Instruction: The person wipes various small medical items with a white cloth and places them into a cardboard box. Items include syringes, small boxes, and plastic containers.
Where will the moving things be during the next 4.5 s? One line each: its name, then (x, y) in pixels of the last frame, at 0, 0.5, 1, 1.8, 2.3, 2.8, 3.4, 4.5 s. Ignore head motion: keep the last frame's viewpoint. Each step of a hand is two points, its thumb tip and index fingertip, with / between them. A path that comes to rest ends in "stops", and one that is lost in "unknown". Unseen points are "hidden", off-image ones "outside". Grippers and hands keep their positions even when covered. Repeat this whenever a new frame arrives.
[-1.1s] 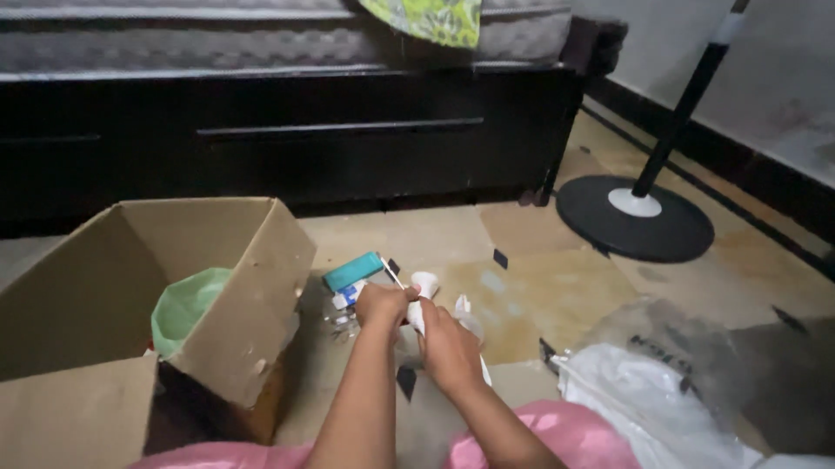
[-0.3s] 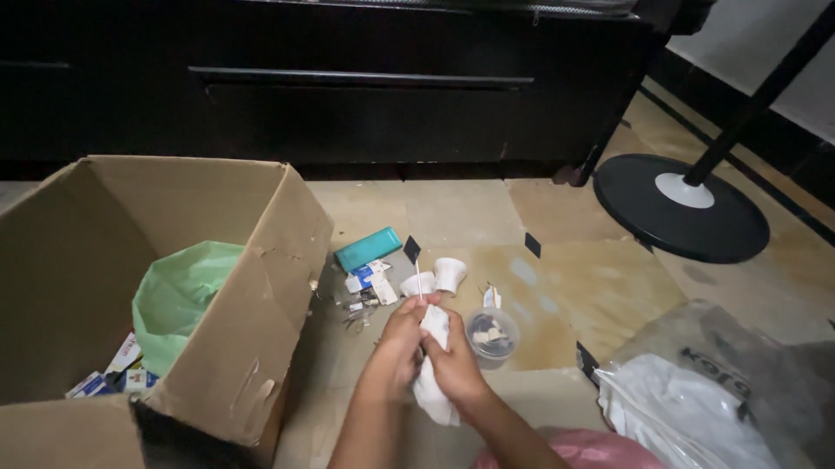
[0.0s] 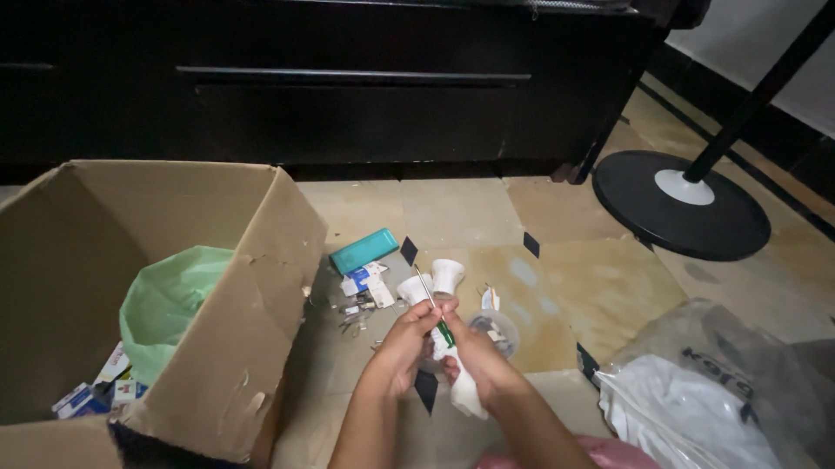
white cloth: (462, 382) (472, 369) (457, 363) (465, 352) (463, 346) (546, 303) (488, 324) (492, 304)
green-handled screwdriver: (437, 314) (457, 318) (433, 307) (452, 346) (450, 343) (445, 330) (469, 333) (470, 347)
left hand: (436, 308)/(454, 306) (450, 312)/(460, 308) (427, 293)/(432, 286) (457, 352)/(444, 320) (452, 351)/(440, 320) (437, 331)/(444, 321) (465, 329)/(471, 326) (473, 359)/(471, 342)
right hand: (446, 310)/(438, 339) (465, 308)/(458, 324) (439, 312)/(434, 337) (465, 319)/(457, 315) (465, 310)/(454, 312) (555, 287)/(540, 285) (502, 288)/(488, 296) (513, 290)/(502, 285)

